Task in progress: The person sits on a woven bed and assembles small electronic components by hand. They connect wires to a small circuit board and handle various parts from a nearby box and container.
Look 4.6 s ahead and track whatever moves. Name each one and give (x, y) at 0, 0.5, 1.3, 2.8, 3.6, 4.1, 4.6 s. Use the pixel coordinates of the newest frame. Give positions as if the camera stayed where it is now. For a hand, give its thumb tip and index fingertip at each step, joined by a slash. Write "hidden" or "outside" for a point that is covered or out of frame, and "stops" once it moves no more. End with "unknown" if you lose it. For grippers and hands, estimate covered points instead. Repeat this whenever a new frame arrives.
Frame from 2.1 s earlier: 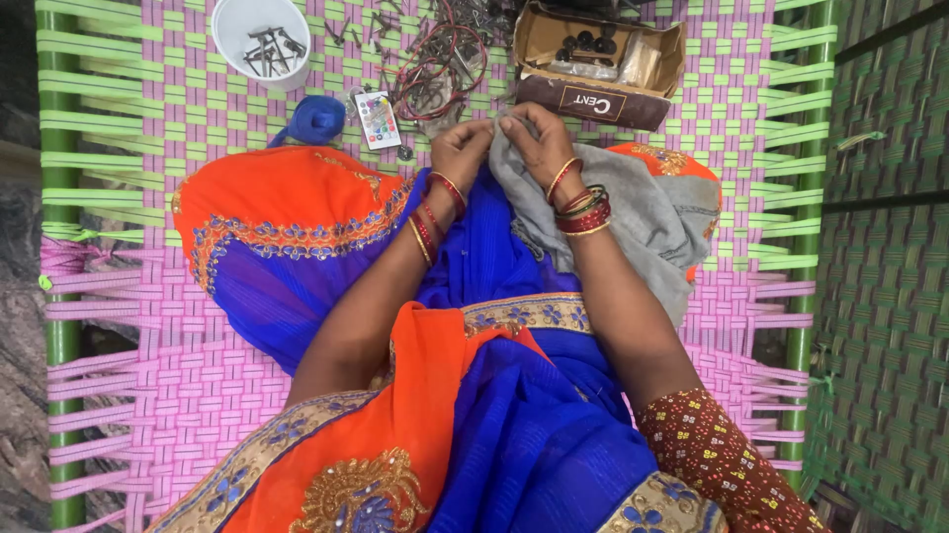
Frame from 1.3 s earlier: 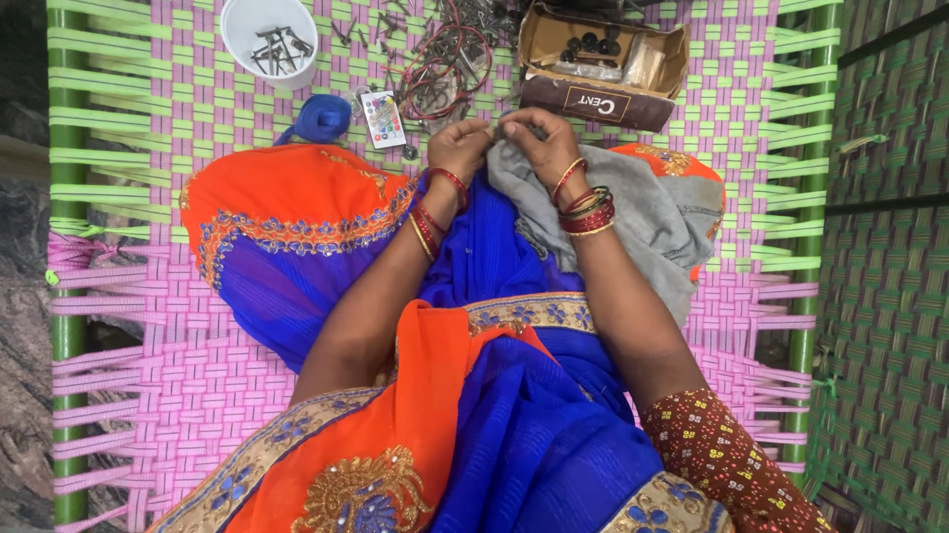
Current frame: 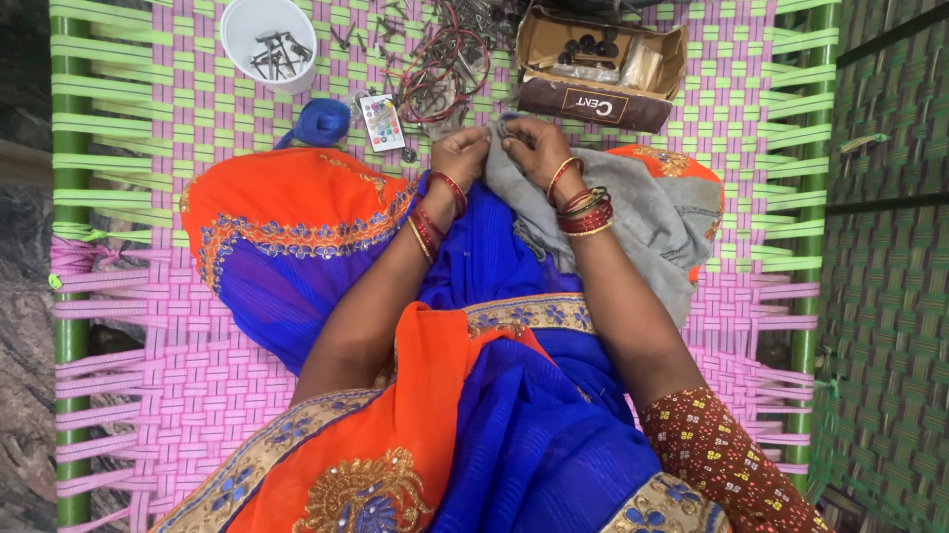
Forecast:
grey cloth: (624, 215) (624, 212) (610, 190) (628, 217) stops
left hand: (487, 139)/(491, 131) (485, 133)/(487, 131) (466, 143)/(473, 131) (477, 125)/(472, 105) (466, 118)/(467, 120) (469, 119)/(473, 120) (480, 123)/(483, 123)
right hand: (501, 142)/(502, 131) (532, 120)/(530, 119) (641, 52)/(645, 38) (490, 141)/(497, 136) (480, 142)/(487, 113) (507, 109)/(502, 122) (487, 135)/(494, 148)

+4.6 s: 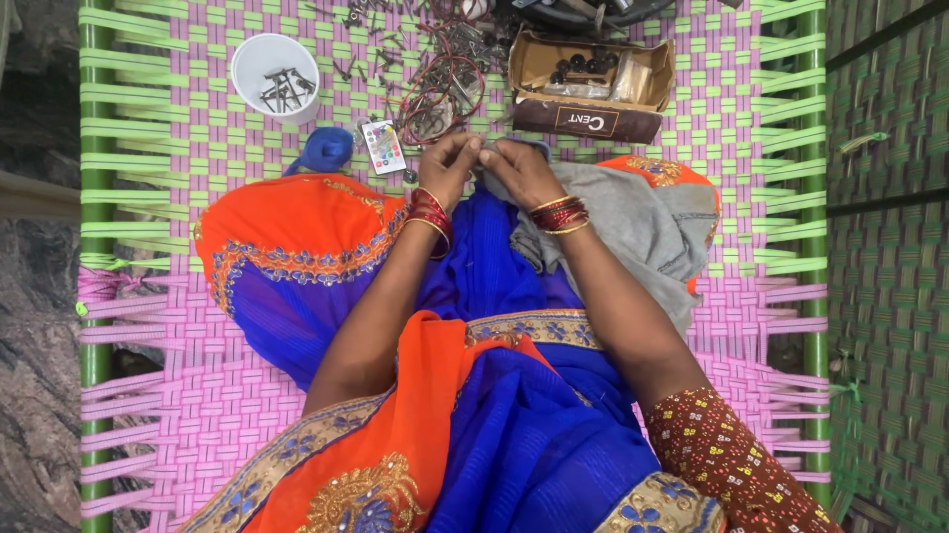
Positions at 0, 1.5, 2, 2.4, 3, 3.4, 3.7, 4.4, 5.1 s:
left hand: (476, 144)/(479, 144) (482, 143)/(488, 157) (322, 88)/(278, 65) (457, 135)/(456, 134) (476, 137)/(473, 135) (495, 151)/(489, 144) (488, 150)/(488, 155) (501, 146)/(490, 148) (483, 141)/(486, 135)
right hand: (483, 156)/(491, 167) (519, 127)/(507, 134) (557, 105)/(541, 116) (527, 114)/(521, 122) (520, 117)/(520, 114) (500, 132)/(502, 128) (507, 130)/(502, 135) (518, 122)/(513, 141) (522, 118)/(511, 135)

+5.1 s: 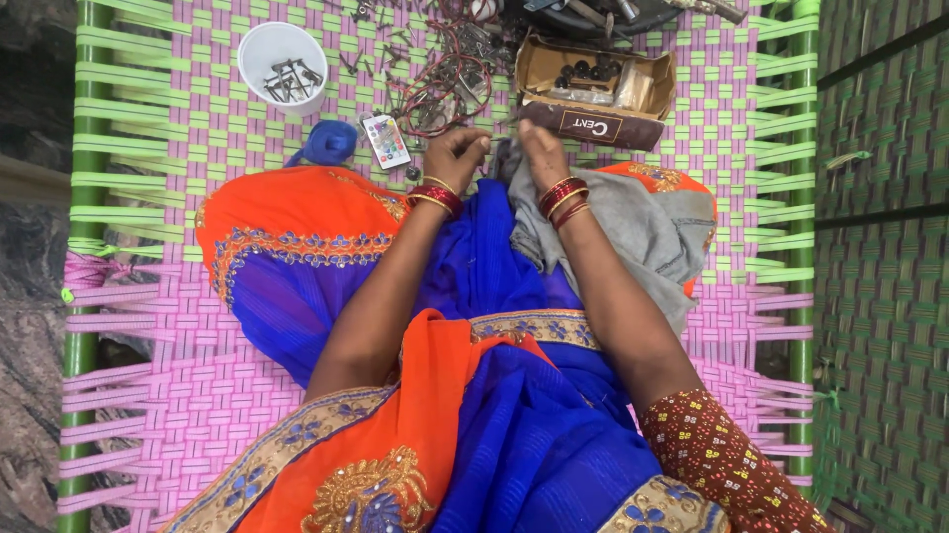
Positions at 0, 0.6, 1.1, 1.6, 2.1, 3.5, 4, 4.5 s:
small metal pin: hidden hidden hidden hidden (484, 142) (501, 132) (506, 117) hidden
left hand: (484, 142)/(487, 136) (442, 110)/(442, 116) (394, 93)/(394, 86) (476, 158)/(474, 158) (483, 142)/(488, 139) (494, 138)/(494, 126) (490, 129)/(492, 114) (283, 47)/(277, 55)
right hand: (523, 120)/(511, 137) (539, 124)/(528, 132) (597, 101)/(575, 100) (556, 110)/(539, 111) (494, 151)/(492, 133) (508, 142)/(498, 152) (532, 119)/(523, 113) (522, 129)/(512, 144)

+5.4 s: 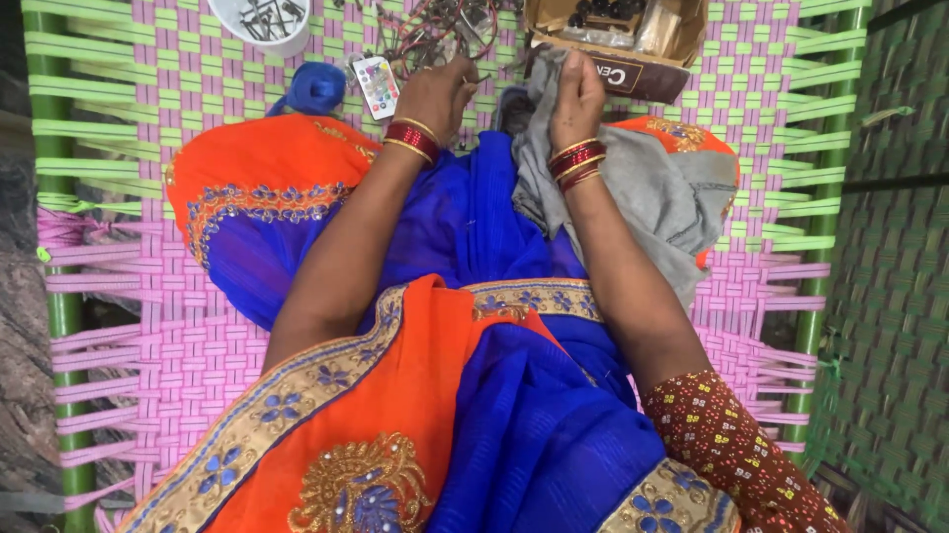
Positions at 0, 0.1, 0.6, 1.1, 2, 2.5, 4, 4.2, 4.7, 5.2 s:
small metal pin: (482, 78) (494, 81) (507, 91) (521, 92) (516, 89) hidden hidden hidden hidden hidden
small metal pin: hidden hidden hidden hidden hidden hidden hidden hidden (498, 93) (513, 105)
left hand: (473, 90)/(471, 81) (485, 89)/(484, 80) (500, 94)/(499, 91) (516, 95)/(503, 97) (505, 90)/(513, 77) outside/(255, 2) (524, 132)/(517, 131) (510, 104)/(506, 111) (493, 86)/(482, 88) (514, 124)/(505, 100)
right hand: (573, 58)/(559, 60) (551, 67)/(549, 50) (555, 71)/(548, 77) (537, 74)/(537, 87) (516, 94)/(505, 108) (533, 76)/(522, 94) (590, 59)/(534, 48) (578, 55)/(545, 40) (511, 101)/(512, 97) (526, 87)/(527, 110)

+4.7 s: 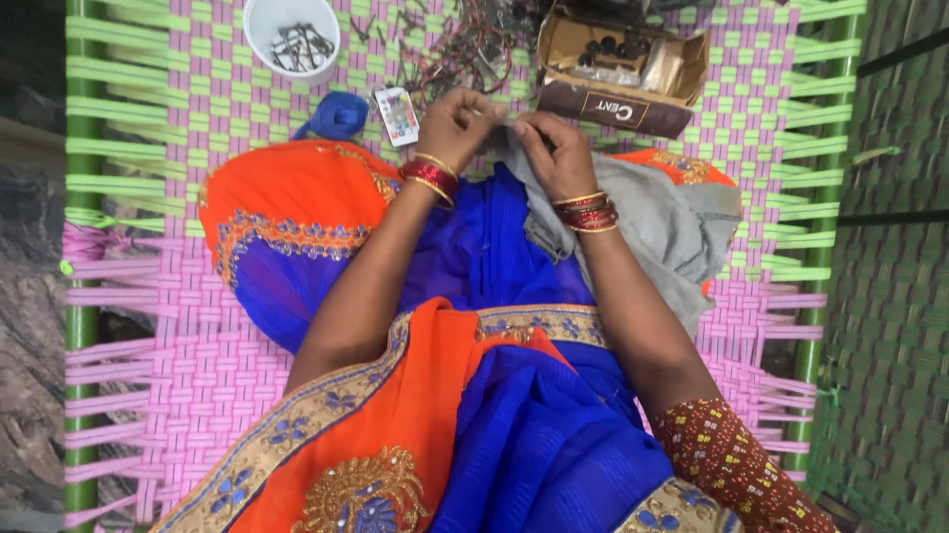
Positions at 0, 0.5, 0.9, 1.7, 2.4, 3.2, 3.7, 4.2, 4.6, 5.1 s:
small metal pin: (504, 121) (519, 133) (510, 129) (500, 122) (503, 135) (498, 129) (492, 128) (500, 125) (505, 123) (508, 127)
left hand: (500, 115)/(489, 116) (520, 152)/(511, 128) (503, 130)/(502, 123) (507, 137)/(503, 113) (499, 137)/(496, 119) (463, 117)/(480, 95) (483, 127)/(506, 72) (506, 142)/(516, 73) (502, 127)/(502, 109) (502, 126)/(502, 111)
right hand: (517, 129)/(518, 125) (532, 117)/(532, 138) (511, 138)/(516, 130) (505, 140)/(506, 133) (496, 147)/(497, 142) (507, 125)/(498, 128) (503, 134)/(500, 124) (515, 129)/(514, 123) (515, 123)/(508, 120) (518, 127)/(519, 117)

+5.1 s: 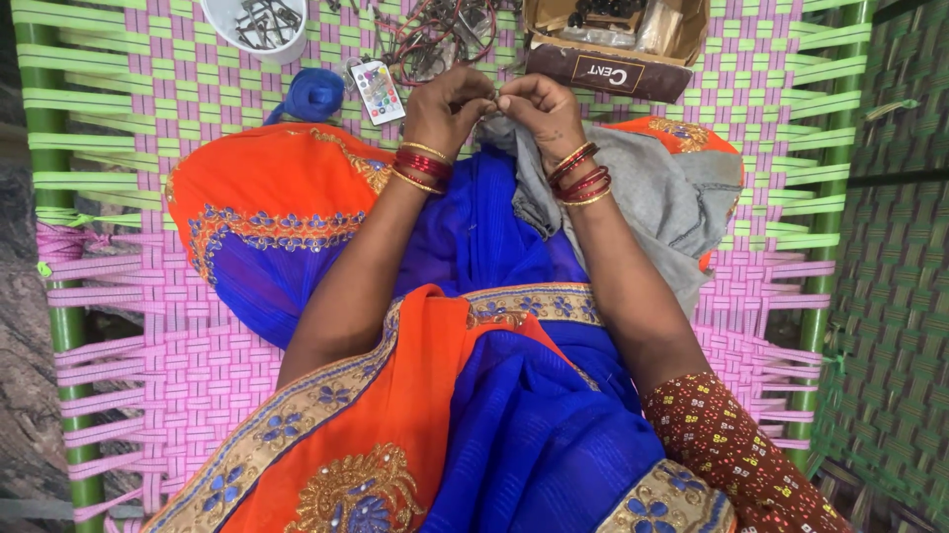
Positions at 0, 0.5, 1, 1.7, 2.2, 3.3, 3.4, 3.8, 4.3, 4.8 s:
left hand: (488, 100)/(488, 85) (487, 112)/(485, 92) (491, 113)/(486, 93) (487, 98)/(486, 78) (491, 100)/(480, 72) (486, 125)/(497, 110) (486, 125)/(494, 108) outside (397, 31)/(411, 14) (412, 36)/(408, 31)
right hand: (506, 100)/(506, 90) (501, 110)/(502, 101) (501, 109)/(501, 103) (501, 97)/(501, 82) (508, 91)/(498, 82) (489, 99)/(500, 115) (489, 101)/(503, 115) (506, 103)/(497, 102) (497, 104)/(494, 81) (505, 74)/(502, 89)

